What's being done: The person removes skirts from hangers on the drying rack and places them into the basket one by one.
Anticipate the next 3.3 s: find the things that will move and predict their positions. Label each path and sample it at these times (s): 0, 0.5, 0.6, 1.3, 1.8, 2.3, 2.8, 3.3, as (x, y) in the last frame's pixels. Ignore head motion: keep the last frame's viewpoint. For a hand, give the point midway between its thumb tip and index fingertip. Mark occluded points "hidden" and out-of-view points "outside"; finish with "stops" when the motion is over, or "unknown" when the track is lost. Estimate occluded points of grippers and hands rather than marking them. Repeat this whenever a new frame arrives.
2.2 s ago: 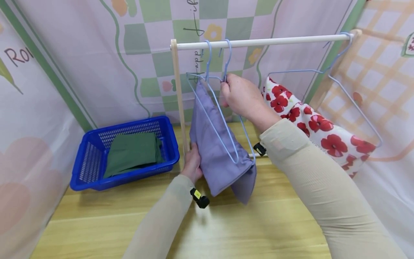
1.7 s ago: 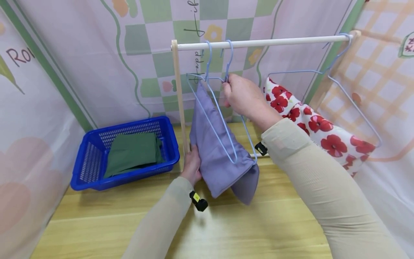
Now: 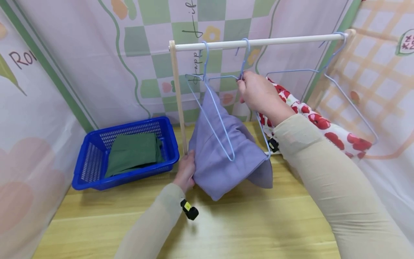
left hand: (204, 152) (202, 153) (200, 153) (196, 156) (193, 158) (190, 159) (187, 160) (183, 162)

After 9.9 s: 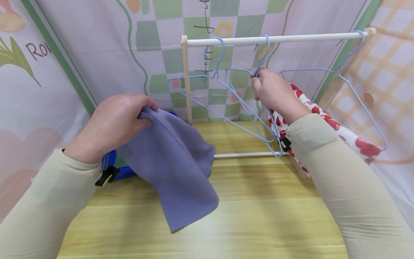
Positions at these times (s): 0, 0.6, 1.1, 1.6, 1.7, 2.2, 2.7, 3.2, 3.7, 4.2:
purple skirt: (171, 162) (173, 158) (170, 151) (169, 149) (169, 149) (165, 140) (154, 140) (140, 151) (138, 141) (133, 126)
left hand: (160, 117) (159, 112) (158, 100) (159, 99) (158, 97) (153, 76) (146, 67) (135, 93) (124, 85) (111, 59)

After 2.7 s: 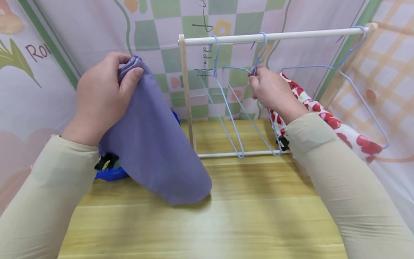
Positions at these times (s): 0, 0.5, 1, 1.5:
purple skirt: (152, 140) (138, 151) (136, 141) (131, 127)
left hand: (143, 67) (132, 94) (121, 86) (107, 59)

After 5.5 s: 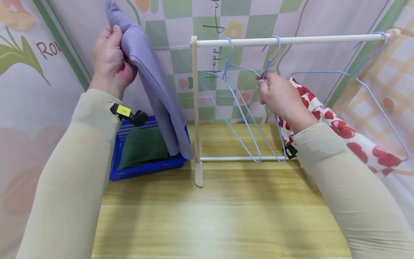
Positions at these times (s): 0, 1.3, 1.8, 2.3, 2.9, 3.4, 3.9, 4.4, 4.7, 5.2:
purple skirt: (155, 86) hidden hidden hidden (134, 143) (144, 145) (156, 145) (164, 147) (158, 149) (158, 149)

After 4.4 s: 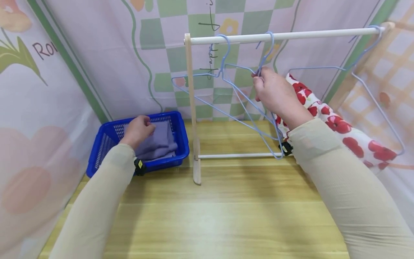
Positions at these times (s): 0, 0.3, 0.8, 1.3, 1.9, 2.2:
left hand: (160, 122) (161, 122) (164, 118) (179, 103) (199, 95) (204, 95)

